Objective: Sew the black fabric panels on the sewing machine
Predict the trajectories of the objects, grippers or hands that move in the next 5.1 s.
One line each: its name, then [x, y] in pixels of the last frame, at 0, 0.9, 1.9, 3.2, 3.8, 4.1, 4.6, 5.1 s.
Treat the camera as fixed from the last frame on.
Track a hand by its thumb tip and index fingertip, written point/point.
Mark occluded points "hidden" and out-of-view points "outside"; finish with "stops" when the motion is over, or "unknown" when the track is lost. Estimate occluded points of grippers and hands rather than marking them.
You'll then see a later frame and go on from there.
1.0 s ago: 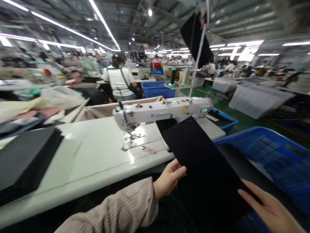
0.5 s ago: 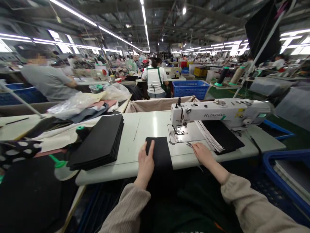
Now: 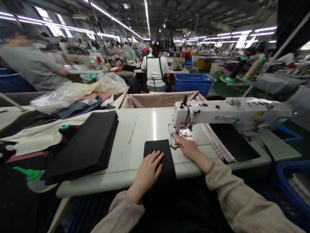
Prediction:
black fabric panel: [161, 173] [173, 165] [175, 164] [173, 160] [171, 151] [170, 145] [169, 135] [167, 128]
left hand: [161, 165]/[164, 154] [181, 155]/[180, 144] [182, 153]/[181, 139] [178, 147]/[180, 139] [177, 146]/[179, 139] stops
right hand: [179, 144]/[176, 137] [186, 145]/[179, 137] stops

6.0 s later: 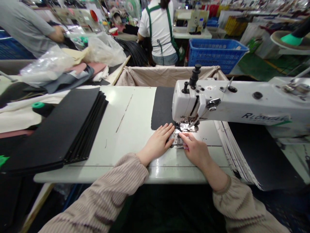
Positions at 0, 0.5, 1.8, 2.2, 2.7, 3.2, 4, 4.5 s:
black fabric panel: [164, 107] hidden [156, 109] [124, 160] [145, 179] [150, 184] [146, 187] [129, 201]
pink-handled thread snips: [183, 146] [183, 147] [184, 144] [186, 145] [218, 188] [204, 192] [210, 194] [208, 184]
right hand: [186, 144]/[179, 133] [186, 144]/[179, 133] [187, 145]/[181, 136] [189, 147]/[181, 138] [212, 190]/[212, 180] [205, 198]/[205, 197] [202, 195]/[205, 184] [197, 186]/[192, 176]

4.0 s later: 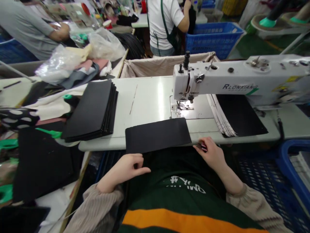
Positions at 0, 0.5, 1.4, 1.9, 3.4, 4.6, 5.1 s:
black fabric panel: [158, 136] [156, 137] [117, 119] [89, 108] stops
black fabric panel: [241, 115] [241, 115] [241, 115] [241, 115] [159, 137] [169, 137] [170, 137]
pink-handled thread snips: [201, 146] [199, 135] [197, 127] hidden [176, 118] [181, 118] [181, 118]
left hand: [148, 168]/[139, 170] [125, 149]/[128, 145] [52, 119]/[59, 109] [102, 131]/[105, 122] [155, 133]/[160, 120] unknown
right hand: [196, 146]/[199, 142] [191, 137]/[188, 134] [187, 129]/[185, 122] unknown

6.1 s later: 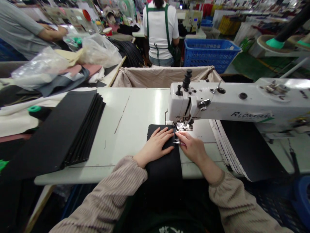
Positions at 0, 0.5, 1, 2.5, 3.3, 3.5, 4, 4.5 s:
black fabric panel: [164, 162] [163, 154] [163, 142] [162, 114] [161, 106] [161, 107] [160, 106] [132, 150]
pink-handled thread snips: [179, 142] [179, 141] [180, 142] [179, 142] [179, 142] [180, 142] [179, 141] [188, 141]
left hand: [173, 148]/[176, 135] [171, 146]/[176, 137] [170, 144]/[175, 136] [169, 141]/[174, 134] [171, 137]/[172, 127] [172, 138]/[172, 127] [171, 134]/[169, 120] [119, 174]/[122, 166]
right hand: [181, 142]/[176, 133] [181, 142]/[176, 133] [181, 142]/[176, 133] [182, 142]/[176, 133] [182, 142]/[177, 133] [182, 142]/[176, 133] [182, 142]/[177, 134] [187, 142]/[182, 135]

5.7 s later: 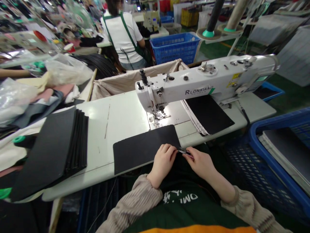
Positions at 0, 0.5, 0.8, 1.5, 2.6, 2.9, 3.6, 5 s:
black fabric panel: [146, 148] [146, 148] [147, 147] [144, 168] [23, 124] [44, 147] [53, 146] [48, 150]
black fabric panel: [209, 114] [209, 114] [209, 114] [209, 114] [209, 114] [209, 114] [210, 115] [165, 149]
pink-handled thread snips: [185, 153] [189, 148] [181, 148] [186, 131] [204, 139] [211, 142] [214, 138] [141, 196]
left hand: [176, 151]/[177, 152] [169, 156]/[170, 158] [130, 174]/[130, 162] [84, 179]/[88, 172] outside [59, 169]/[67, 160] [70, 166]/[69, 153] [151, 154]/[159, 144]
right hand: [185, 155]/[186, 155] [187, 150]/[189, 152] [182, 149]/[177, 145] [176, 139]/[177, 133] unknown

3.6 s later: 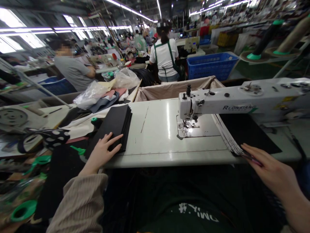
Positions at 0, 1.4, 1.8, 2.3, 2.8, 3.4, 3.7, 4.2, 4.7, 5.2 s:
black fabric panel: [248, 133] [192, 156] [173, 166] [175, 155] [178, 154] [179, 154] [179, 154] [179, 153] [178, 150] [176, 140]
pink-handled thread snips: [252, 159] [169, 188] [180, 132] [190, 135] stops
left hand: [120, 145]/[121, 136] [180, 156]/[188, 149] [168, 152]/[172, 144] [181, 145]/[183, 133] [184, 141]/[186, 130] [184, 140]/[186, 129] [184, 140]/[186, 129] [184, 139]/[186, 129] [182, 137]/[186, 132] [182, 137]/[186, 132]
right hand: [249, 158]/[243, 146] [171, 185]/[170, 184] [181, 134]/[178, 127] [192, 136]/[188, 130] stops

